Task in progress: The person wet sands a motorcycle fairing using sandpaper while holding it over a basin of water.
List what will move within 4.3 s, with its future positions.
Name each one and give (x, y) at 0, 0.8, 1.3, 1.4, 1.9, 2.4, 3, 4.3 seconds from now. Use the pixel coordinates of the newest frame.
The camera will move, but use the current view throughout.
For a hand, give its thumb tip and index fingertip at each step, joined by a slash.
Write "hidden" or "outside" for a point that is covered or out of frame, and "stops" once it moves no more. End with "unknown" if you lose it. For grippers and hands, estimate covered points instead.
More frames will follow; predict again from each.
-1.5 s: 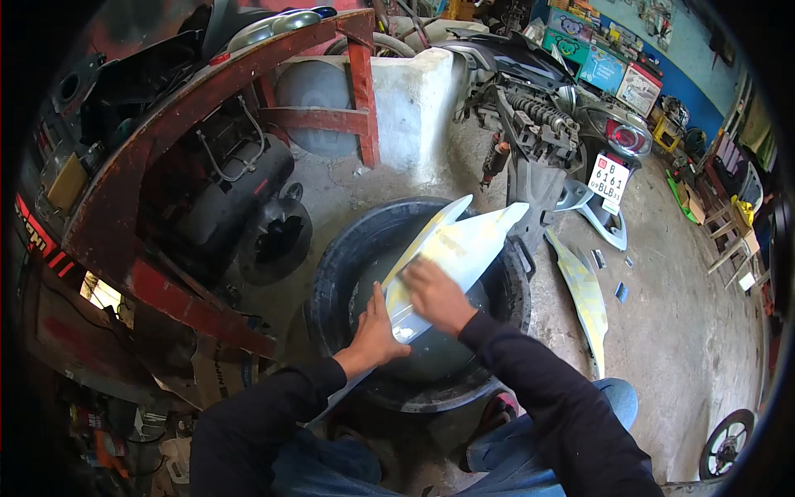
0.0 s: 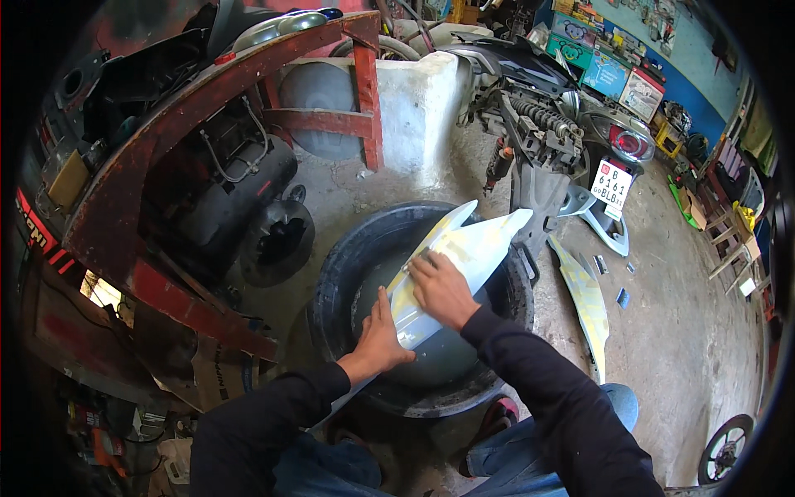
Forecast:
small gray sandpaper piece: (422, 257) (414, 272) (414, 281) (405, 288) (397, 291) (399, 288) (404, 276) (443, 262)
right hand: (416, 282)/(411, 264) (413, 298)/(405, 284) (413, 307)/(408, 287) (407, 314)/(399, 295) (399, 315)/(392, 295) (399, 310)/(395, 290) (404, 290)/(403, 277) (437, 282)/(432, 267)

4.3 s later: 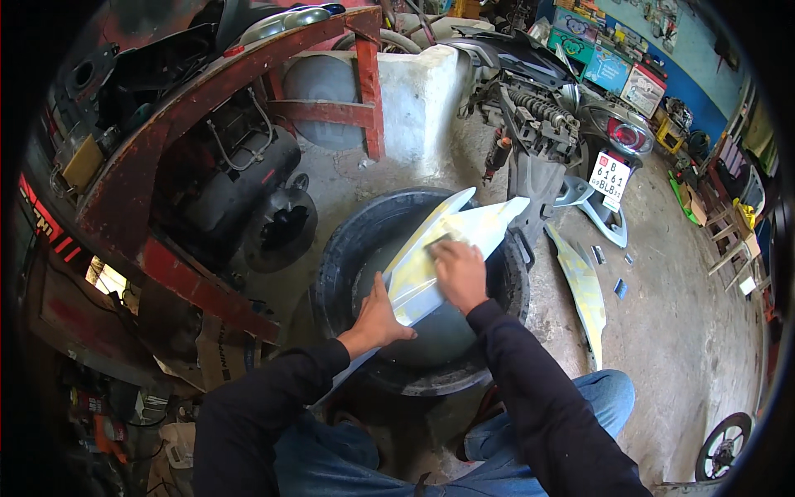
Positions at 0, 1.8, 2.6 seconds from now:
small gray sandpaper piece: (439, 246) (403, 238) (405, 248)
left hand: (411, 333)/(370, 270) (424, 319)/(421, 262) (408, 320)/(418, 262)
right hand: (432, 265)/(428, 251) (413, 232)/(401, 228) (413, 239)/(404, 237)

